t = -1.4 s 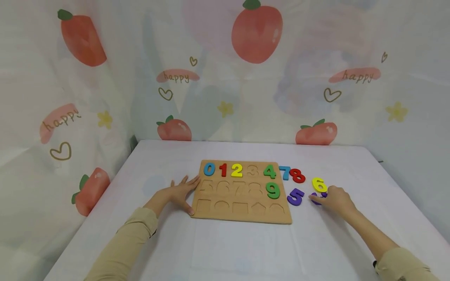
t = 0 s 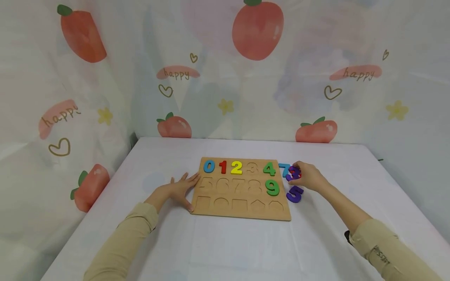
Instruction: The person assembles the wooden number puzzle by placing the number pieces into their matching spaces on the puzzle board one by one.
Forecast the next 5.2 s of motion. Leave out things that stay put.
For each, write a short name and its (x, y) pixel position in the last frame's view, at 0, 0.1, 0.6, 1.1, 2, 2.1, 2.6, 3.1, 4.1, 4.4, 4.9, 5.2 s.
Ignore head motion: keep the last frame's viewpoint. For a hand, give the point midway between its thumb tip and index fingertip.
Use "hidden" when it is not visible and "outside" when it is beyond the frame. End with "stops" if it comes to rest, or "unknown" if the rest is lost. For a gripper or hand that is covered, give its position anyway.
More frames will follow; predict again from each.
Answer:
purple number 3 piece: (293, 173) (289, 172) (268, 167) (257, 166) (252, 166) stops
right hand: (298, 174) (294, 172) (274, 167) (262, 166) (258, 167) (258, 167) (258, 167) (258, 166) (291, 163) (304, 165) (316, 172) (315, 175)

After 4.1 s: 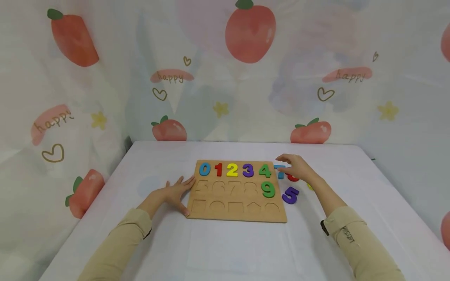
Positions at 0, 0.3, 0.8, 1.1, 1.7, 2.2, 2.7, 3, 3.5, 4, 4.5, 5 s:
purple number 5 piece: (290, 195) (290, 195) (290, 195) (290, 195) (290, 195) (290, 195) (292, 195) (289, 193) (278, 189) (255, 187) (239, 186) (220, 185)
right hand: (285, 164) (298, 166) (310, 173) (309, 175) (298, 186) (296, 196) (297, 196) (296, 194) (285, 190) (262, 187) (246, 186) (228, 185)

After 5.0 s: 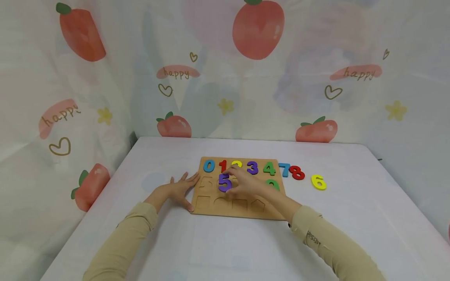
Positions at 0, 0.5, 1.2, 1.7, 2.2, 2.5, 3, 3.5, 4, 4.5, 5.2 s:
purple number 5 piece: (225, 183) (214, 183) (206, 184) stops
right hand: (233, 183) (222, 183) (214, 182) (213, 183) (213, 183) (213, 182) (222, 178) (247, 170) (286, 164) (304, 168) (321, 181)

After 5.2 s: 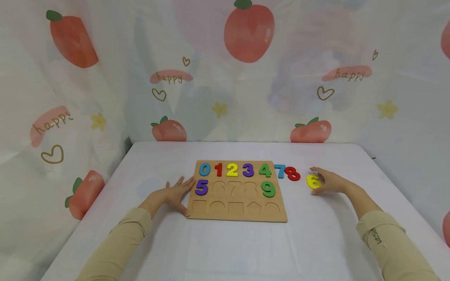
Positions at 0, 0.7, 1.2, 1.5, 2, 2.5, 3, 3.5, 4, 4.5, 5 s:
yellow number 6 piece: (314, 182) (314, 181) (313, 181) (311, 181) (296, 178) (279, 178) (262, 177) (246, 177) (235, 179) (226, 183) (220, 187)
right hand: (316, 181) (317, 182) (318, 183) (315, 182) (302, 178) (285, 178) (268, 178) (251, 177) (240, 179) (231, 182) (227, 187)

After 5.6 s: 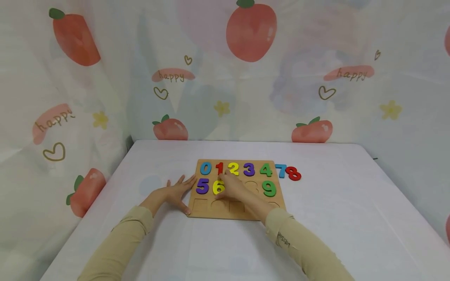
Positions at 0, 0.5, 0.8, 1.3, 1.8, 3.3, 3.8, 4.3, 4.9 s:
right hand: (224, 188) (224, 187) (226, 187) (234, 181) (250, 175) (291, 171) stops

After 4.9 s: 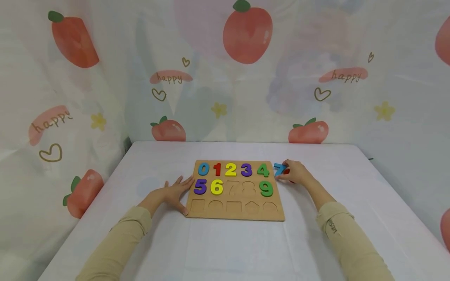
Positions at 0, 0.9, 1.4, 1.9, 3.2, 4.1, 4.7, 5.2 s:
blue number 7 piece: (279, 169) (271, 174) (262, 176) (255, 178) (234, 184) stops
right hand: (287, 171) (277, 175) (269, 177) (261, 179) (242, 184) (239, 187) (239, 186) (254, 178)

